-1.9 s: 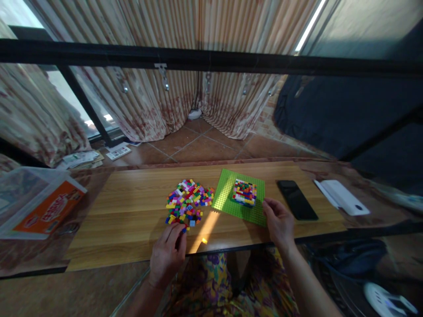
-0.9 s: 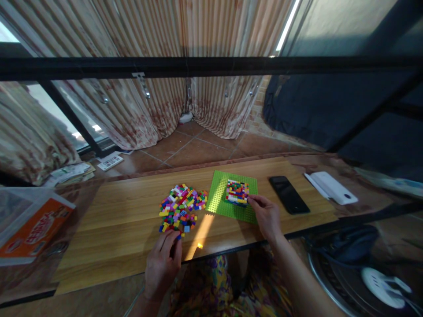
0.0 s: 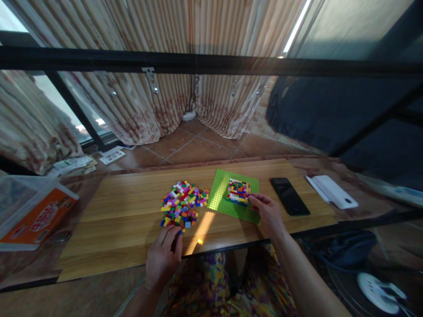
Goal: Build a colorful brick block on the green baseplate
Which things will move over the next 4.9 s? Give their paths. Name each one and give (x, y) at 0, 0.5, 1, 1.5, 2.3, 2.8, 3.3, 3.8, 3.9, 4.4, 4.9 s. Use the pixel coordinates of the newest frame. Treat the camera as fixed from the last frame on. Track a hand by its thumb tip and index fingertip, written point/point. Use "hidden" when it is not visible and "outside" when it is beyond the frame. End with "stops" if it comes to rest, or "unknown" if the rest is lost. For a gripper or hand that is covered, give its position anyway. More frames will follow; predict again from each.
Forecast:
small red brick: hidden hidden hidden hidden (192, 222) (204, 217) (248, 194) stops
right hand: (248, 196)/(250, 196) (245, 193)/(248, 196) (250, 193)/(250, 196) (211, 220)/(206, 219) (195, 223)/(194, 229) (207, 218)/(204, 221) (249, 196)/(250, 195) stops

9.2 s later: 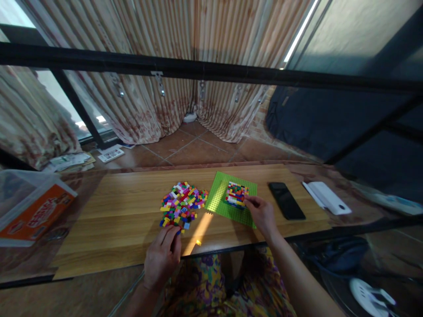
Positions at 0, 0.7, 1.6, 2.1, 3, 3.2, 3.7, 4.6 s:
small dark brick: hidden hidden (193, 220) (229, 211) (242, 201) (242, 201) (242, 200) (249, 198)
right hand: (244, 199)/(243, 199) (243, 196)/(246, 200) (198, 217)/(195, 216) (229, 211)/(230, 211) (241, 202)/(241, 202) (243, 201)/(241, 202) (242, 200)/(242, 202) (249, 196)/(248, 199)

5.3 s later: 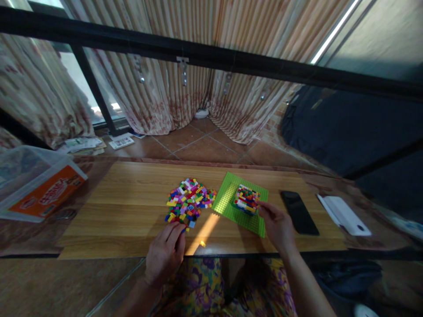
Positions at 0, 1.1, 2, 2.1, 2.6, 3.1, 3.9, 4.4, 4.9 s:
small blue brick: (184, 231) (184, 230) (184, 231) (184, 231) (184, 231) (184, 231) (186, 234) (208, 227) (259, 212)
small pink brick: hidden hidden hidden hidden hidden (205, 198) (185, 232) stops
right hand: (259, 207)/(256, 204) (254, 205)/(250, 207) (258, 212)/(251, 207) (258, 212)/(251, 207) (253, 212)/(249, 208) (207, 197)/(204, 197) (188, 234)/(185, 236) (211, 228)/(207, 229) (263, 213)/(260, 215)

